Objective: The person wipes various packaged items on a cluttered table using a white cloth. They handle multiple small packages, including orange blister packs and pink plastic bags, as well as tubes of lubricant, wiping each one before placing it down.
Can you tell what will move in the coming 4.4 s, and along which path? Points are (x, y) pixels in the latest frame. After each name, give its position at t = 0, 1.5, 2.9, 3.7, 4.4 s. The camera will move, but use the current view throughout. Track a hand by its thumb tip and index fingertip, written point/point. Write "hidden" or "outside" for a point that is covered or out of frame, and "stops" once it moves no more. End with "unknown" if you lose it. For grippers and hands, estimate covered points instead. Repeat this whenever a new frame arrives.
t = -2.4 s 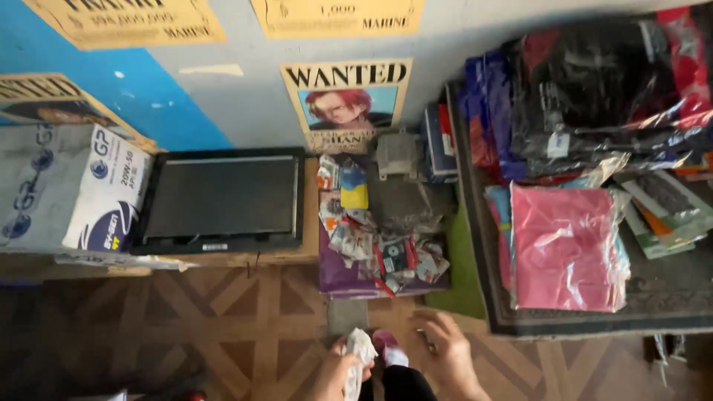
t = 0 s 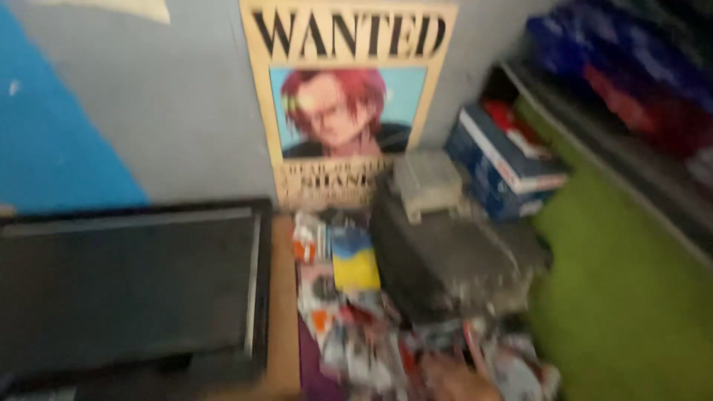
left hand: outside/(379, 388) outside outside outside outside
right hand: (434, 376)/(426, 363) outside outside outside outside

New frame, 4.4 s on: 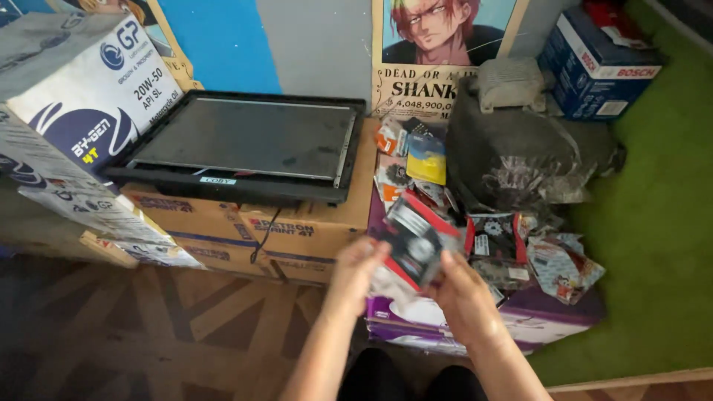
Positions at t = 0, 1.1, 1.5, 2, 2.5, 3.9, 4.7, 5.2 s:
white cloth: hidden (426, 266) (451, 230) (451, 218) (460, 297) (507, 315) hidden hidden
black and red sprocket packet: (414, 245) (310, 183) (310, 183) (310, 183) (310, 183) (310, 183) (310, 183) hidden
black and red sprocket packet: (494, 236) (494, 236) (494, 236) (487, 235) (479, 331) (483, 302) (371, 203) (311, 182)
left hand: (381, 249)/(382, 252) (423, 271)/(421, 246) (444, 237)/(448, 216) (466, 227)/(463, 209) (464, 336)/(477, 312) (502, 380)/(512, 350) (366, 242)/(369, 214) (302, 196)/(305, 189)
right hand: (448, 259)/(427, 243) (459, 292)/(461, 270) (485, 260)/(499, 244) (480, 252)/(496, 247) (491, 329)/(466, 326) (530, 330)/(485, 311) (389, 212)/(374, 208) (396, 233)/(389, 213)

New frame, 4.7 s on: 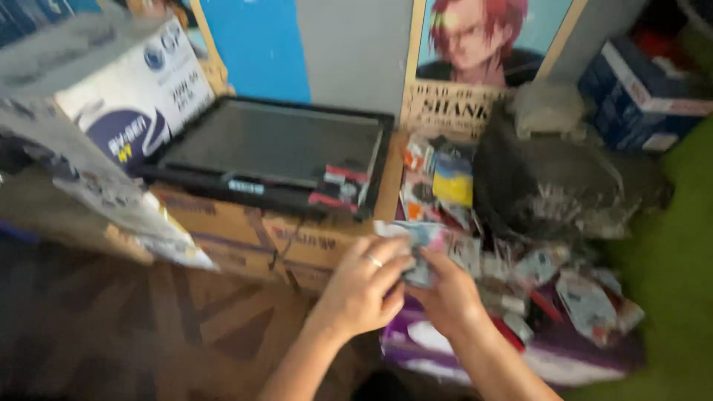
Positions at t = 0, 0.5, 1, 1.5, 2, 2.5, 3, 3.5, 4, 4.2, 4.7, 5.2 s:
white cloth: hidden hidden (455, 302) (455, 310) (448, 307) (446, 304) (444, 302) (474, 291) (486, 299) (479, 300) (463, 302) (448, 303)
black and red sprocket packet: (412, 247) (350, 220) stops
small clear plastic parts bag: (488, 318) (488, 318) (488, 318) (488, 318) (488, 318) (473, 312) (497, 306) (497, 320) (493, 326) (492, 317) (487, 320) (486, 293)
left hand: (406, 288)/(411, 260) (339, 232)/(343, 225) (441, 304)/(460, 295) (448, 322)/(458, 311) (444, 317)/(455, 305) (442, 317)/(451, 305) (440, 304)/(445, 289) (482, 316)/(496, 303) (493, 350)/(502, 307) (493, 345)/(501, 299) (474, 325)/(489, 300) (463, 306)/(456, 288)
right hand: (427, 256)/(411, 250) (433, 278)/(425, 256) (513, 372)/(515, 331) (495, 354)/(514, 315) (506, 311)/(511, 313) (488, 338)/(490, 310) (519, 312)/(515, 303) (498, 313)/(486, 308) (499, 304)/(489, 302) (503, 298)/(492, 295) (491, 303)/(482, 300) (475, 316)/(492, 292)

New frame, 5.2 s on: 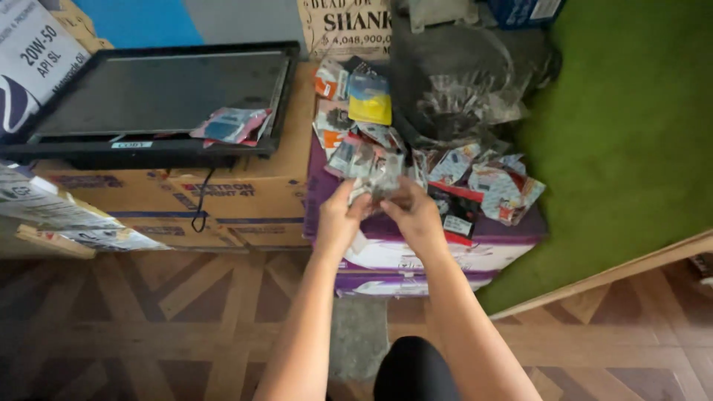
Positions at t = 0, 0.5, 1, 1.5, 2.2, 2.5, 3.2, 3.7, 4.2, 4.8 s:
white cloth: (356, 200) (362, 188) (366, 184) (368, 190) (358, 207) (291, 145) (336, 175) (341, 178) (345, 181) (358, 216)
small clear plastic parts bag: (385, 180) (384, 187) (380, 184) (383, 194) (370, 200) (273, 124) (214, 98) stops
white and orange packet: (379, 166) (379, 166) (379, 166) (379, 166) (379, 166) (379, 166) (369, 164) (385, 151) (390, 179) (403, 171)
left hand: (370, 200)/(363, 184) (374, 194)/(366, 173) (380, 219)/(386, 195) (369, 229)/(378, 194) (365, 212)/(368, 204) (299, 157)/(300, 147) (334, 150)/(335, 143) (381, 168)/(390, 147) (339, 170)/(339, 143) (374, 188)/(365, 200)
right hand: (383, 207)/(399, 182) (399, 193)/(398, 193) (401, 199)/(396, 198) (399, 205)/(394, 203) (396, 188)/(389, 207) (390, 211)/(389, 211) (375, 177)/(376, 156) (402, 154)/(397, 158) (413, 172)/(403, 175) (428, 168)/(427, 168)

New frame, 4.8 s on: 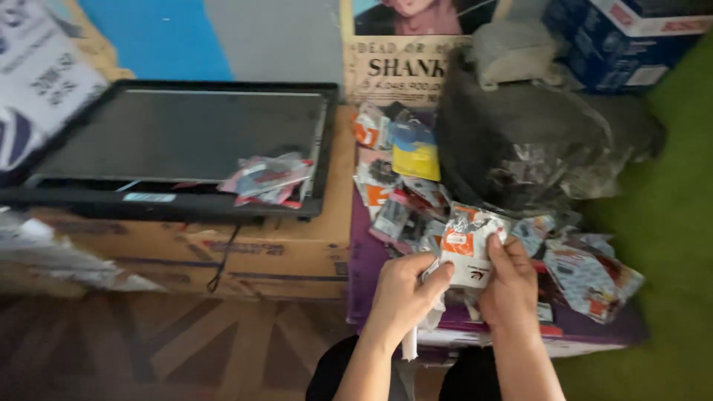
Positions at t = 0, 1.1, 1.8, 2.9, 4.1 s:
white cloth: (426, 306) (304, 242) (396, 261) (444, 207) hidden
white and orange packet: (471, 245) (301, 161) (305, 177) stops
black and red sprocket packet: (543, 301) (543, 301) (514, 279) hidden (497, 248)
left hand: (447, 272)/(433, 285) (268, 189)/(287, 189) (376, 225)/(381, 212) (472, 262)/(481, 235) (486, 296)/(491, 260)
right hand: (498, 241)/(495, 240) (485, 319)/(496, 277) (499, 306)/(501, 275) (473, 272)/(468, 248) (509, 261)/(477, 254)

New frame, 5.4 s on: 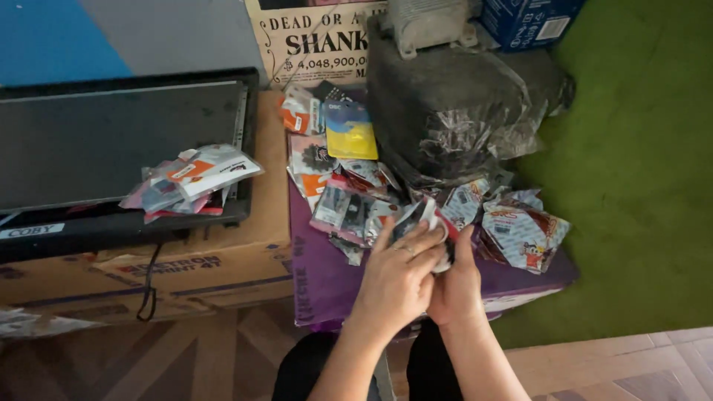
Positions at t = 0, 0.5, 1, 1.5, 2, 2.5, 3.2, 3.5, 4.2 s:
white cloth: (435, 234) (303, 268) (284, 280) (362, 258) (341, 243) (431, 226) (447, 229) (390, 209) (470, 239)
black and red sprocket packet: (429, 232) (355, 233) (266, 218) stops
silver sprocket in clear bag: (420, 266) (420, 266) (420, 266) (411, 252) (408, 260) (437, 253) (445, 214) (440, 231) (434, 214)
left hand: (428, 265)/(443, 248) (294, 255)/(300, 228) (260, 274)/(258, 244) (365, 269)/(353, 230) (339, 241)/(323, 224) (437, 253)/(433, 224) (455, 263)/(463, 245) (384, 239)/(391, 214) (460, 271)/(463, 244)
right hand: (470, 231)/(430, 223) (346, 232)/(353, 220) (327, 239)/(332, 212) (403, 347)/(399, 265) (425, 267)/(420, 249) (452, 242)/(428, 239) (475, 242)/(451, 227) (476, 240)/(446, 222) (485, 243)/(451, 225)

